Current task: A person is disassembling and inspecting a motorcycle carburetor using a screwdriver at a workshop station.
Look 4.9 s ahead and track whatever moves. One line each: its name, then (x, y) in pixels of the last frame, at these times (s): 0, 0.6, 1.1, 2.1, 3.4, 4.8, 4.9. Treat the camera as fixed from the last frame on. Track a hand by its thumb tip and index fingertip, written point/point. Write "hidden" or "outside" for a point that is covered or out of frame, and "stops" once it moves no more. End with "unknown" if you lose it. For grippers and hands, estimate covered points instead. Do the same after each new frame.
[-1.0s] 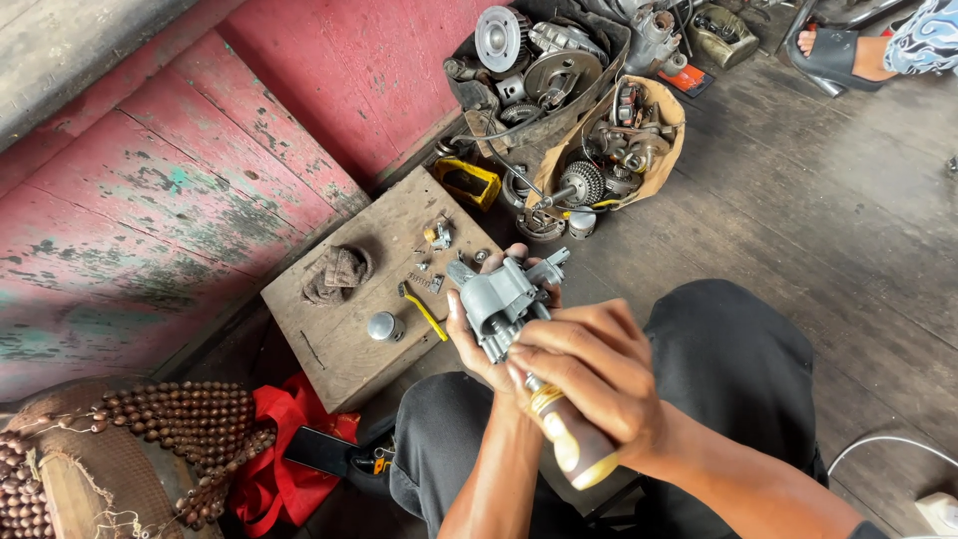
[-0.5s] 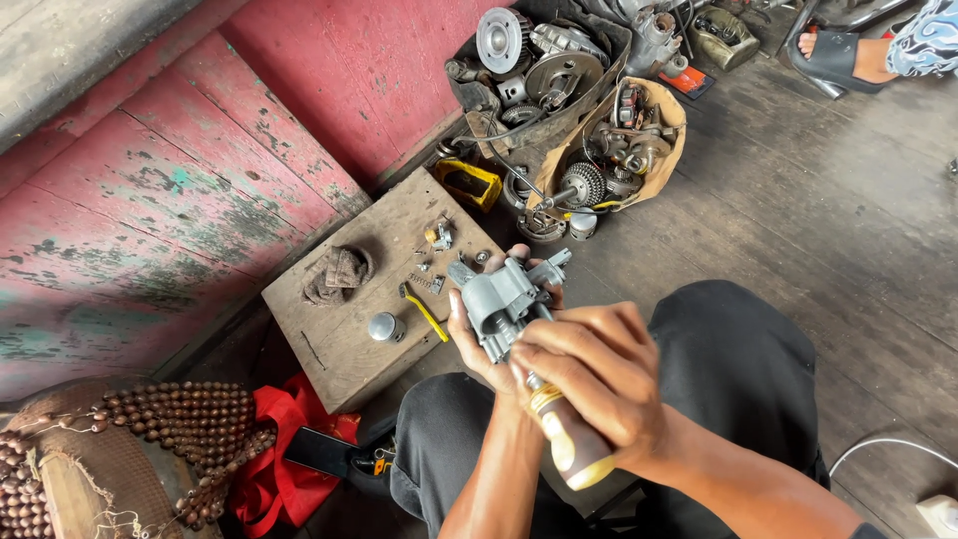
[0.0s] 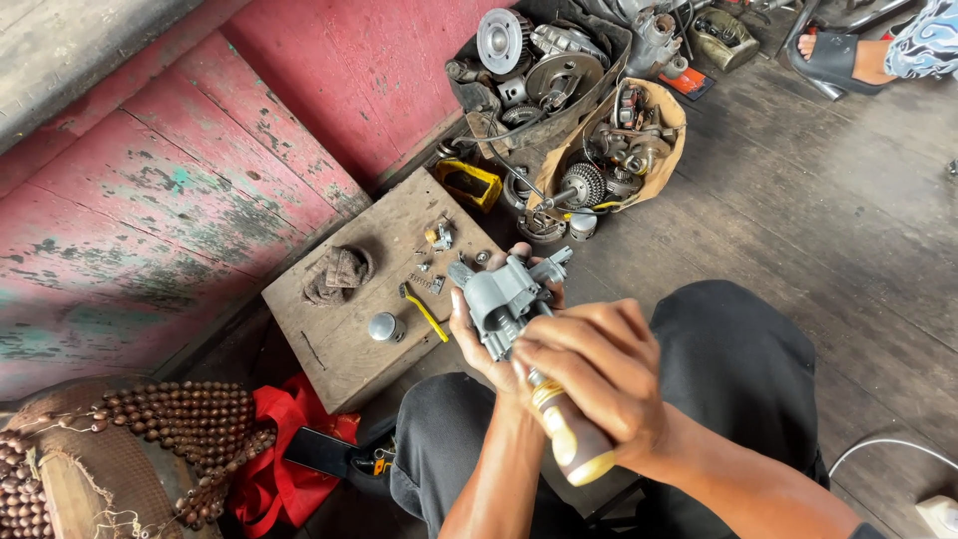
grey metal carburetor body: (506, 299) (508, 298) (504, 293) (553, 291) (531, 327) (543, 331) (542, 333)
screwdriver with brown and yellow handle: (549, 403) (580, 388) (584, 383) (632, 325) (757, 304) (752, 389) (728, 415)
left hand: (455, 292)/(502, 261) (449, 288)/(505, 259) (431, 292)/(511, 242) (498, 285)/(541, 254) (440, 326)/(540, 284) (457, 326)/(544, 285) (461, 330)/(542, 287)
right hand: (515, 364)/(520, 345) (526, 357)/(530, 342) (561, 360)/(554, 324) (570, 347)/(559, 340) (692, 299)/(671, 279) (698, 377)/(670, 360) (658, 384)/(654, 369)

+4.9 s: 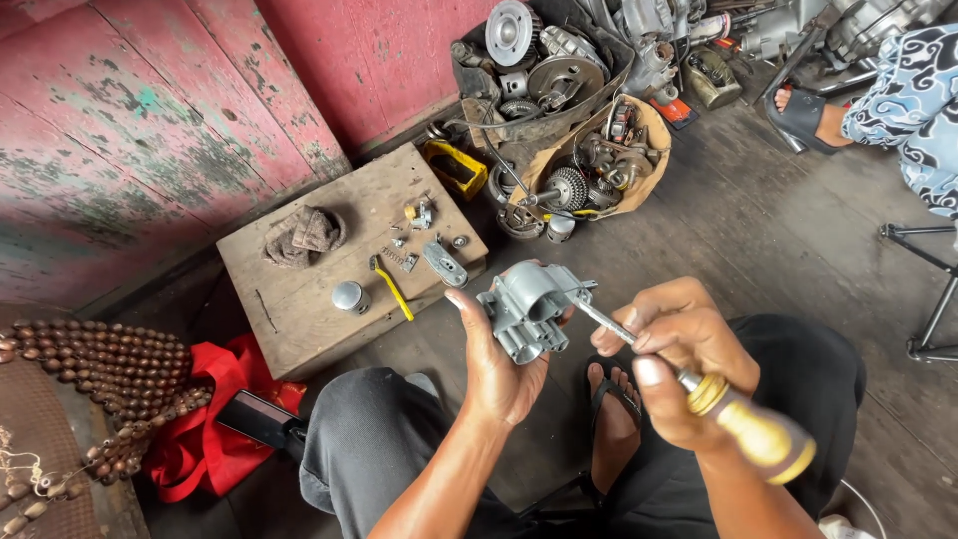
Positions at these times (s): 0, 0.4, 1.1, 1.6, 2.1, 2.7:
screwdriver with brown and yellow handle: (708, 395) (665, 378) (651, 376) (646, 387) stops
left hand: (449, 295)/(534, 265) (503, 291)/(533, 269) (480, 294)/(541, 273) (469, 292)/(540, 276) stops
right hand: (646, 361)/(643, 348) (604, 333)/(610, 321) (607, 345)/(603, 335) (597, 352)/(596, 348) (598, 346)/(594, 348) (594, 354)/(599, 350)

